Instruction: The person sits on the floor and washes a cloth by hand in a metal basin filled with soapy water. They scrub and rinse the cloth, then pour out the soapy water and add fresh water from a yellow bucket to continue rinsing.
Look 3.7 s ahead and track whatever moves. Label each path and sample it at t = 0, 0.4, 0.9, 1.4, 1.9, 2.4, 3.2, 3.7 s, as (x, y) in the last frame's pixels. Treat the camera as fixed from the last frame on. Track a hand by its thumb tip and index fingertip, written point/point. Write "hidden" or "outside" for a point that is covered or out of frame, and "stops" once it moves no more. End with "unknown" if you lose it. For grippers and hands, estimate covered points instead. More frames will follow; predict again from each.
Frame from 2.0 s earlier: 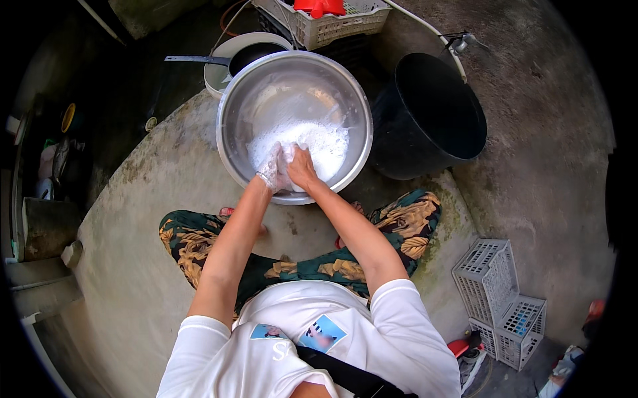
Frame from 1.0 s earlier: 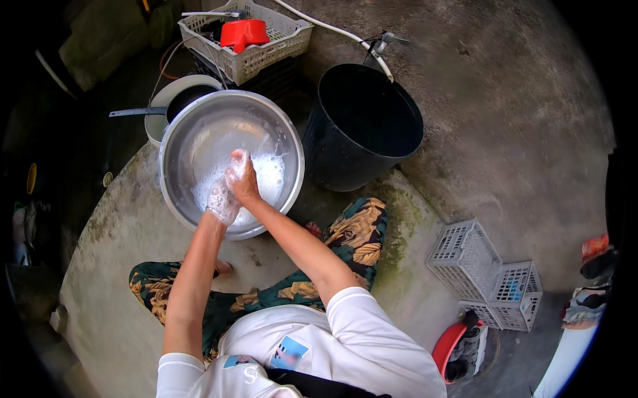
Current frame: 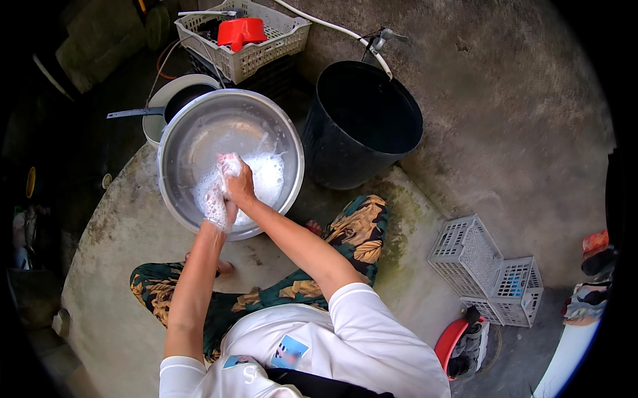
small beige cloth: (230, 168) (220, 175) (222, 178) (214, 184) (234, 170) (215, 189) (223, 187) (225, 175)
left hand: (222, 178)/(225, 164) (206, 174)/(217, 166) (220, 178)/(224, 165) (211, 177)/(221, 165) (223, 180)/(231, 172) (210, 177)/(218, 170) stops
right hand: (223, 173)/(218, 160) (215, 179)/(211, 163) (218, 183)/(211, 163) (215, 187)/(208, 172) (225, 180)/(219, 168) (217, 189)/(209, 176) (222, 185)/(224, 175) (219, 182)/(227, 167)

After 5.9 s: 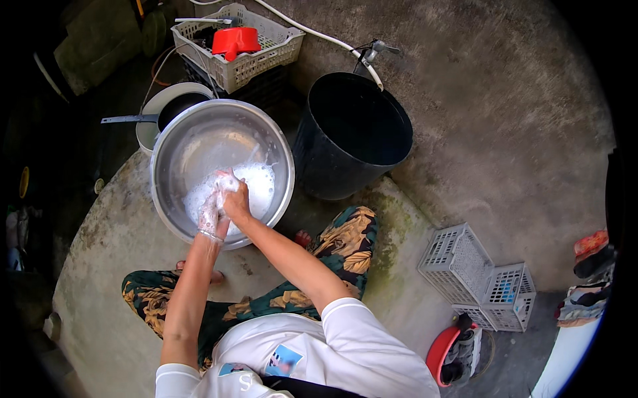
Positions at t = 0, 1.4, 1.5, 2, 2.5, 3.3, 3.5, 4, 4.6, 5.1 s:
small beige cloth: (226, 184) (216, 188) (211, 195) (232, 179) (213, 197) (223, 189) (207, 203) (221, 187) (229, 180) (209, 197)
left hand: (215, 191)/(222, 184) (207, 182)/(216, 168) (204, 186)/(208, 171) (218, 183)/(223, 177) (215, 190)/(219, 178) (216, 189)/(227, 178) (196, 194)/(202, 184) (211, 185)/(222, 178) (221, 191)/(229, 184) (198, 187)/(207, 179)
right hand: (223, 192)/(218, 176) (211, 192)/(208, 173) (209, 194)/(205, 176) (224, 185)/(221, 173) (211, 200)/(205, 184) (217, 200)/(212, 181) (202, 210)/(196, 190) (214, 192)/(216, 180) (221, 188)/(219, 177) (207, 199)/(201, 184)

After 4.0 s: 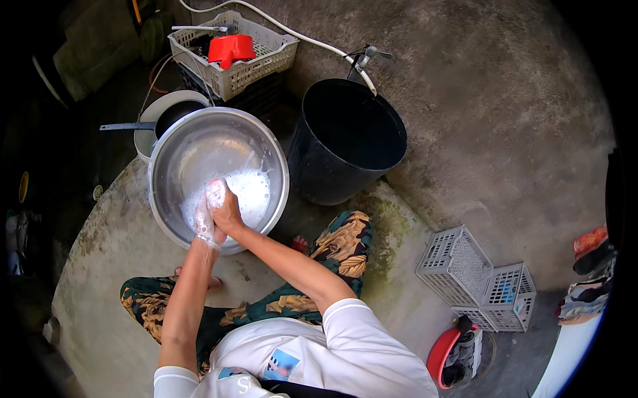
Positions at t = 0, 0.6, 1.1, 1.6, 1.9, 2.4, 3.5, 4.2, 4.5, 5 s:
small beige cloth: (216, 194) (224, 187) (205, 204) (218, 195) (220, 191) (204, 209) (215, 194) (203, 208) (217, 198) (221, 195)
left hand: (207, 192)/(217, 185) (216, 198)/(224, 191) (194, 195)/(203, 186) (207, 195)/(216, 187) (208, 195)/(217, 184) (199, 191)/(207, 181) (210, 193)/(220, 182) (197, 197)/(207, 183) (209, 195)/(217, 185) (209, 193)/(223, 183)
right hand: (210, 199)/(212, 187) (217, 195)/(214, 184) (203, 206)/(197, 191) (211, 198)/(208, 185) (217, 197)/(209, 183) (201, 210)/(195, 192) (209, 200)/(206, 183) (196, 210)/(192, 189) (212, 200)/(205, 188) (214, 201)/(210, 179)

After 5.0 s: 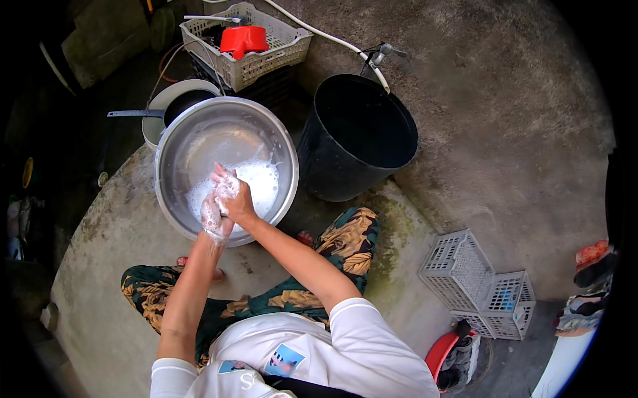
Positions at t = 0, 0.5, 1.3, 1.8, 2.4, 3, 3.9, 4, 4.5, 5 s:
small beige cloth: (227, 186) (217, 197) (227, 181) (213, 199) (217, 193) (229, 186) (226, 186) (225, 186) (231, 184) (229, 178)
left hand: (215, 183)/(230, 174) (209, 186)/(219, 173) (215, 188)/(230, 180) (206, 190)/(217, 175) (206, 187)/(214, 180) (222, 189)/(232, 187) (227, 184)/(230, 183) (226, 184)/(229, 184) (236, 183)/(240, 183) (222, 173)/(222, 175)
right hand: (220, 192)/(217, 169) (211, 196)/(207, 179) (222, 184)/(215, 171) (211, 198)/(204, 182) (211, 196)/(206, 182) (221, 190)/(222, 193) (222, 179)/(215, 187) (220, 179)/(213, 188) (226, 175)/(223, 182) (228, 170)/(226, 172)

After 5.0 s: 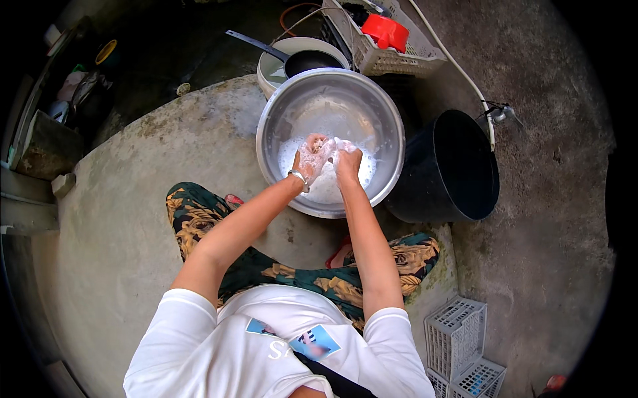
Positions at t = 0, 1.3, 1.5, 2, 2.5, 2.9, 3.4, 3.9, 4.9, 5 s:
small beige cloth: (330, 148) (252, 147) (240, 139) (200, 140) (231, 122) (234, 118) (232, 113) (191, 119) (198, 125) (198, 124)
round metal basin: (331, 142) (326, 140) (319, 136) (241, 66) (187, 12) outside outside (191, 64) (217, 116) (216, 113)
left hand: (326, 141)/(324, 142) (260, 142)/(256, 147) (242, 130)/(241, 134) (187, 127)/(186, 133) (217, 106)/(217, 111) (217, 102)/(220, 103) (214, 98)/(217, 99) (177, 103)/(177, 105) (185, 105)/(188, 107) (182, 106)/(185, 108)
right hand: (332, 141)/(329, 142) (390, 138)/(393, 131) (392, 124)/(389, 118) (304, 34)/(303, 31) outside outside outside (210, 53)/(214, 52) (228, 149)/(227, 149) (222, 144)/(220, 145)

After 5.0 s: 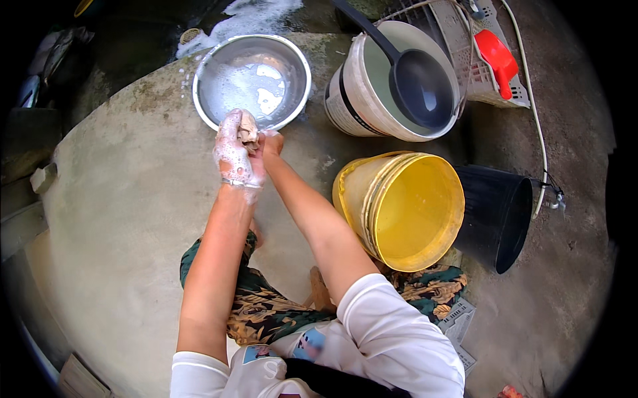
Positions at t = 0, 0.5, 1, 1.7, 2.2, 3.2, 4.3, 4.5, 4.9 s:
small beige cloth: (247, 130) (245, 118) (260, 91) (242, 87) stops
yellow plastic bucket: (401, 211) (401, 211) (401, 211) (401, 211) (400, 203) (390, 208) (322, 160) (322, 158) (315, 155)
left hand: (230, 114)/(235, 116) (217, 109)/(231, 110) (222, 106)/(228, 97) (332, 175)/(334, 168) (346, 222)/(349, 217) (330, 202)/(334, 209) (236, 155)/(253, 163) (233, 149)/(252, 157) (221, 140)/(235, 142)
right hand: (262, 132)/(258, 131) (264, 108)/(247, 98) (249, 91)/(247, 87) (474, 174)/(475, 172) (448, 205)/(441, 204) (432, 229)/(423, 222) (397, 170)/(383, 167) (395, 165)/(383, 164) (385, 154)/(379, 154)

